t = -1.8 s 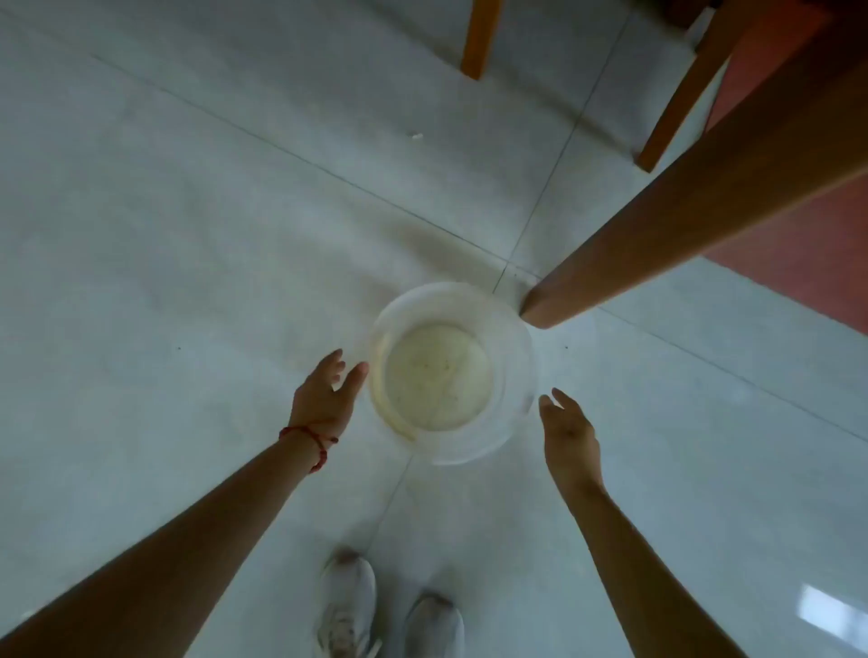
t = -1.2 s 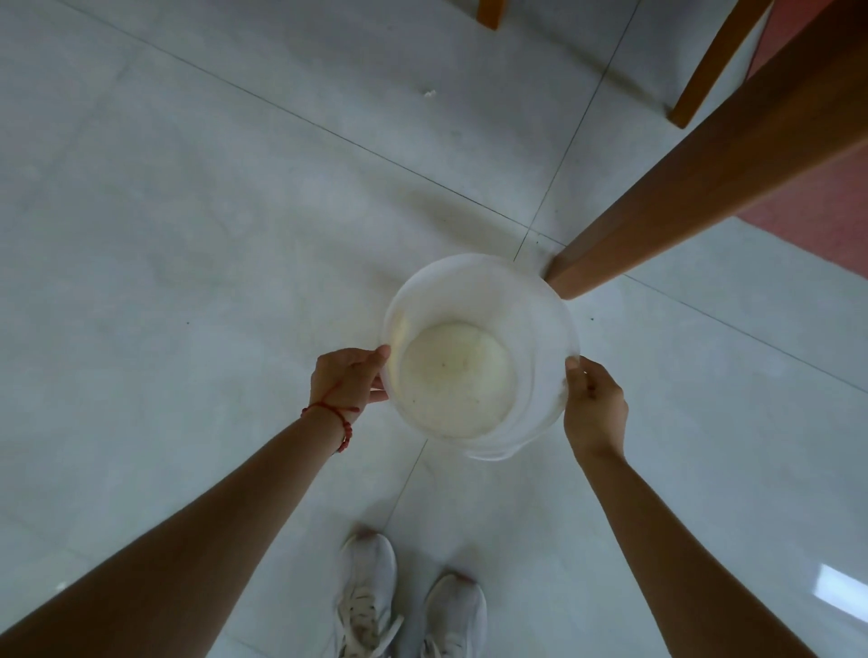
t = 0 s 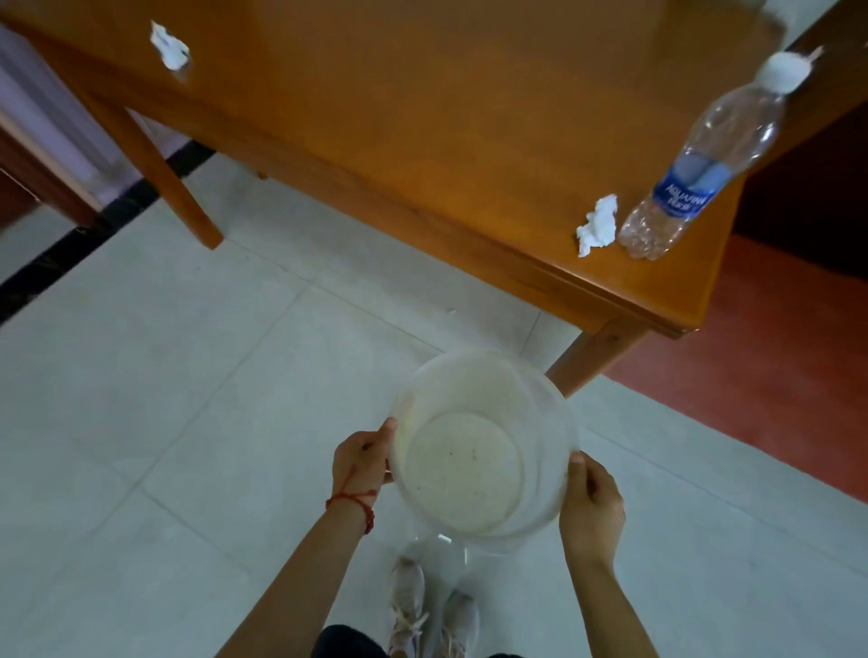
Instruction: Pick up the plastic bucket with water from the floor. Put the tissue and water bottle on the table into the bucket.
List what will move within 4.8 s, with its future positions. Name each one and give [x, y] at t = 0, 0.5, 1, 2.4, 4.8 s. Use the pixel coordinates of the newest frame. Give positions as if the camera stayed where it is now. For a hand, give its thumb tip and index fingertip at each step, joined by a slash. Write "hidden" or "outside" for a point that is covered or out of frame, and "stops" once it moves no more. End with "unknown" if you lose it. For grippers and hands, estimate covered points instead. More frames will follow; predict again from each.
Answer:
translucent plastic bucket: [483, 449] [502, 430] [495, 371] [450, 262] [486, 265]
clear water bottle with blue label: [705, 170] [705, 170] [705, 170] [705, 170] [666, 95]
crumpled white tissue: [597, 225] [597, 225] [597, 225] [596, 219] [498, 265]
left hand: [391, 416]/[396, 447] [387, 359]/[380, 413] [372, 314]/[360, 364] [351, 245]/[348, 284] [381, 241]/[379, 282]
right hand: [579, 455]/[566, 448] [640, 438]/[614, 433] [640, 363]/[614, 383] [581, 226]/[594, 211] [708, 33]/outside

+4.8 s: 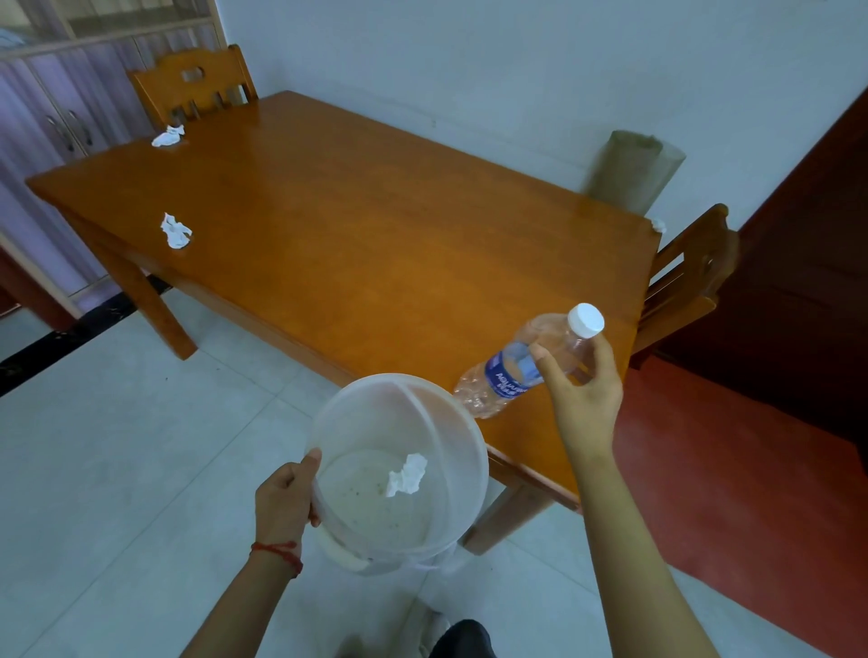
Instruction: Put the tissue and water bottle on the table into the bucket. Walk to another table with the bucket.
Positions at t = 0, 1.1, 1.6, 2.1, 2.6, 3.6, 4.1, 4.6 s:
translucent plastic bucket: [399, 472] [388, 468] [349, 508] outside outside outside outside outside
clear water bottle with blue label: [522, 364] [398, 464] [343, 515] outside outside outside outside outside
left hand: [316, 451]/[309, 493] [307, 450]/[300, 490] [287, 446]/[256, 483] [389, 555]/[352, 595] outside [768, 620]/[738, 648] [801, 482]/[774, 512] [797, 387]/[796, 413]
right hand: [533, 348]/[571, 321] [451, 431]/[462, 414] [450, 524]/[442, 511] outside outside outside outside outside

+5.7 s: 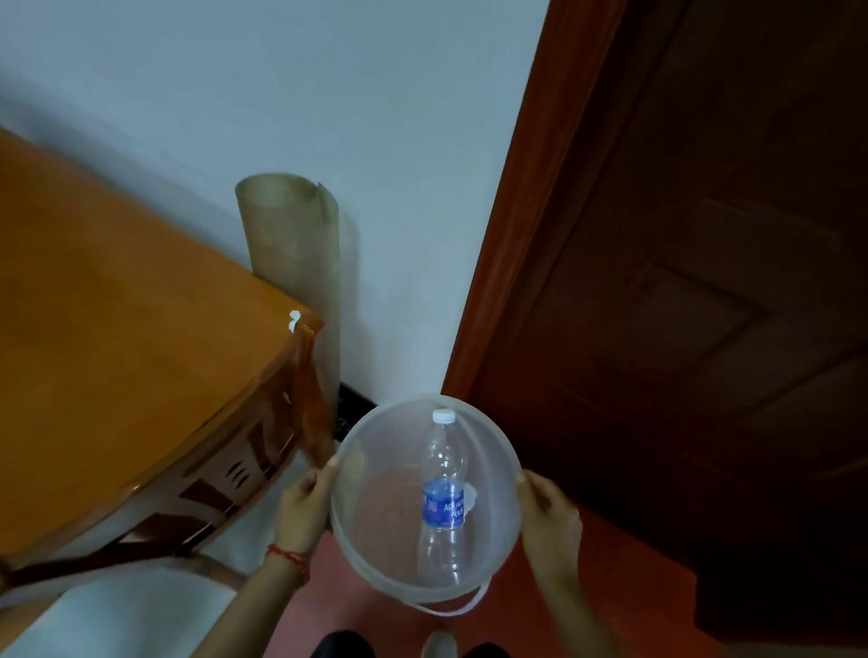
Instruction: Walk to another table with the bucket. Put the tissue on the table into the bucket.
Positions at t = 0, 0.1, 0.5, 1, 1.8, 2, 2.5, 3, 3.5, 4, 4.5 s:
translucent plastic bucket: [426, 498] [435, 484] [419, 417] [413, 376] [403, 374] [396, 373] [389, 389] [388, 389] [393, 383] [400, 400] [391, 498]
clear water bottle with blue label: [443, 499] [450, 482] [432, 413] [422, 369] [408, 366] [398, 370] [388, 381] [385, 382] [394, 375] [401, 394] [390, 486]
crumpled white tissue: [467, 498] [472, 478] [449, 405] [435, 359] [414, 352] [402, 355] [389, 365] [384, 367] [392, 371] [401, 376] [388, 462]
small crumpled white tissue: [294, 320] [294, 320] [294, 320] [294, 320] [294, 320] [294, 320] [299, 324] [300, 327] [370, 346] [426, 442] [419, 524]
left hand: [339, 456]/[348, 487] [347, 450]/[354, 480] [338, 403]/[353, 426] [340, 377]/[352, 401] [349, 409]/[371, 425] [343, 413]/[365, 430] [339, 438]/[361, 452] [340, 442]/[362, 451] [347, 434]/[373, 435] [361, 464]/[383, 469] [359, 615]/[398, 602]
right hand: [518, 476]/[514, 467] [520, 454]/[515, 446] [486, 380]/[482, 377] [459, 335]/[455, 335] [419, 319]/[414, 323] [398, 307]/[391, 307] [303, 318]/[288, 305] [298, 323]/[290, 319] [374, 347]/[357, 337] [402, 331]/[390, 327] [376, 413]/[370, 422]

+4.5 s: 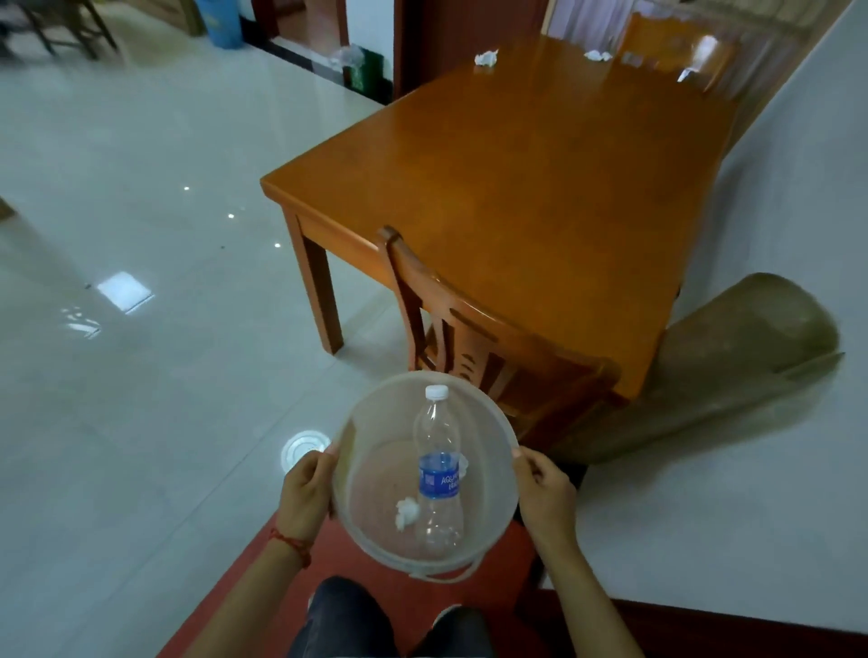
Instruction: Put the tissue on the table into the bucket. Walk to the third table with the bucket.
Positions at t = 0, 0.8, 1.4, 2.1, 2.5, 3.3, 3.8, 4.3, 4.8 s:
translucent plastic bucket: [426, 472] [132, 445] [57, 317] outside [14, 146] [107, 81] [187, 76] [274, 51] [334, 27]
clear water bottle with blue label: [438, 471] [137, 440] [56, 316] outside [13, 144] [109, 81] [189, 76] [276, 51] [335, 27]
crumpled white tissue: [461, 467] [166, 425] [84, 301] [49, 183] [34, 135] [127, 78] [202, 76] [289, 51] [346, 27]
small crumpled white tissue: [406, 513] [141, 485] [70, 351] outside [11, 170] [97, 98] [177, 89] [265, 64] [325, 38]
left hand: [335, 443]/[338, 479] [3, 489]/[21, 516] outside outside outside [63, 63]/[62, 82] [160, 55]/[153, 71] [247, 32]/[243, 47] [313, 12]/[306, 20]
right hand: [513, 452]/[504, 448] [215, 377]/[217, 377] [122, 258]/[126, 262] [50, 167]/[57, 170] [71, 118]/[74, 123] [154, 78]/[163, 85] [224, 79]/[233, 86] [308, 53]/[316, 60] [363, 30]/[370, 38]

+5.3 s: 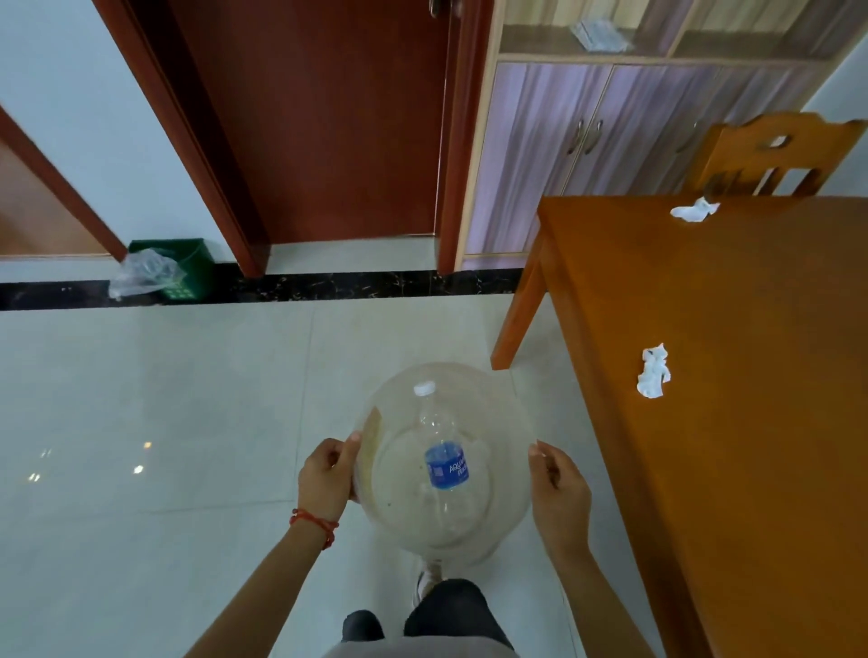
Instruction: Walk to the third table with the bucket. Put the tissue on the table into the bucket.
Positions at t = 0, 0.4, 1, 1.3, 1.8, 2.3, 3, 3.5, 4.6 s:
translucent plastic bucket: [442, 464] [474, 366] [509, 328] [520, 334] [528, 342] [529, 346] [530, 347] [528, 347] [429, 266]
clear water bottle with blue label: [446, 463] [475, 365] [511, 328] [521, 335] [528, 343] [527, 342] [529, 343] [527, 345] [430, 265]
crumpled white tissue: [476, 454] [502, 361] [532, 341] [538, 352] [543, 359] [546, 357] [547, 356] hidden hidden
small crumpled white tissue: [429, 493] [456, 419] [487, 337] [495, 340] [500, 346] [500, 345] [503, 345] hidden hidden
crumpled white tissue: [654, 372] [654, 372] [654, 372] [654, 372] [654, 372] [654, 372] [649, 359] [574, 319] hidden
left hand: [356, 432]/[356, 465] [400, 332]/[402, 356] [473, 275]/[460, 293] [493, 281]/[479, 296] [505, 289]/[490, 300] [504, 293]/[491, 301] [504, 293]/[490, 302] [499, 294]/[486, 307] [371, 245]/[371, 260]
right hand: [531, 451]/[533, 443] [553, 369]/[545, 372] [577, 364]/[574, 363] [582, 376]/[581, 378] [588, 388]/[587, 391] [620, 386]/[622, 393] [650, 360]/[657, 364] [565, 321]/[576, 317] [491, 265]/[490, 270]

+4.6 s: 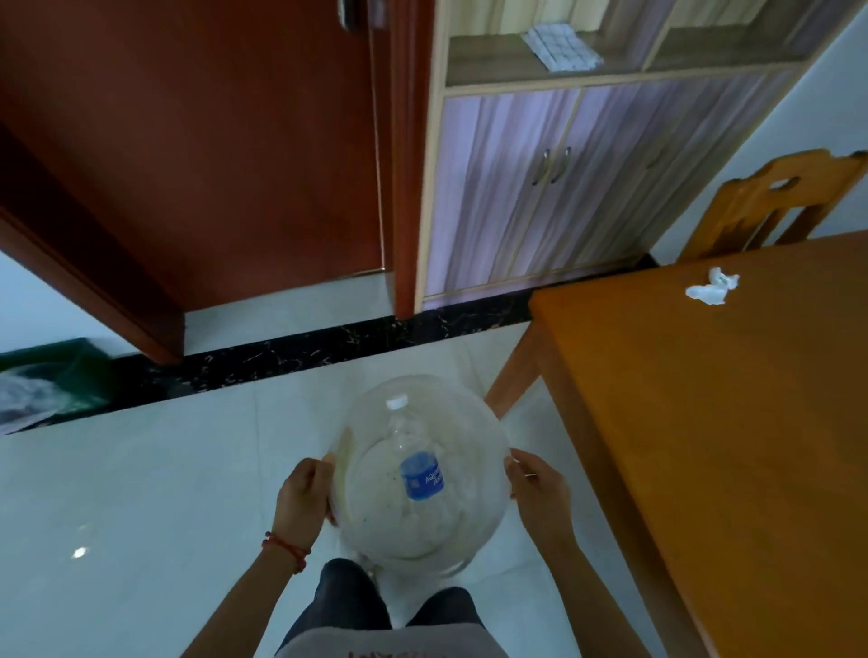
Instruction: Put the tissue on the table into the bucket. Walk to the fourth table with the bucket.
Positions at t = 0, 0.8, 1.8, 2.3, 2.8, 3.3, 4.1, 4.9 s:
translucent plastic bucket: [420, 475] [345, 315] [419, 203] [484, 196] [566, 192] [602, 192] [631, 217] [626, 218]
clear water bottle with blue label: [420, 472] [344, 314] [419, 203] [483, 196] [568, 192] [605, 192] [633, 216] [627, 219]
crumpled white tissue: hidden hidden [442, 211] [500, 210] [580, 211] [613, 212] [643, 232] [638, 240]
left hand: [329, 456]/[333, 485] [268, 301]/[272, 322] [382, 167]/[372, 177] [469, 156]/[451, 165] [544, 158]/[535, 163] [589, 162]/[585, 164] [626, 183]/[622, 185] [620, 181]/[606, 178]
right hand: [507, 458]/[502, 453] [417, 302]/[414, 302] [473, 226]/[474, 228] [524, 231]/[523, 224] [605, 225]/[607, 214] [637, 226]/[637, 210] [668, 251]/[667, 254] [709, 283]/[719, 286]

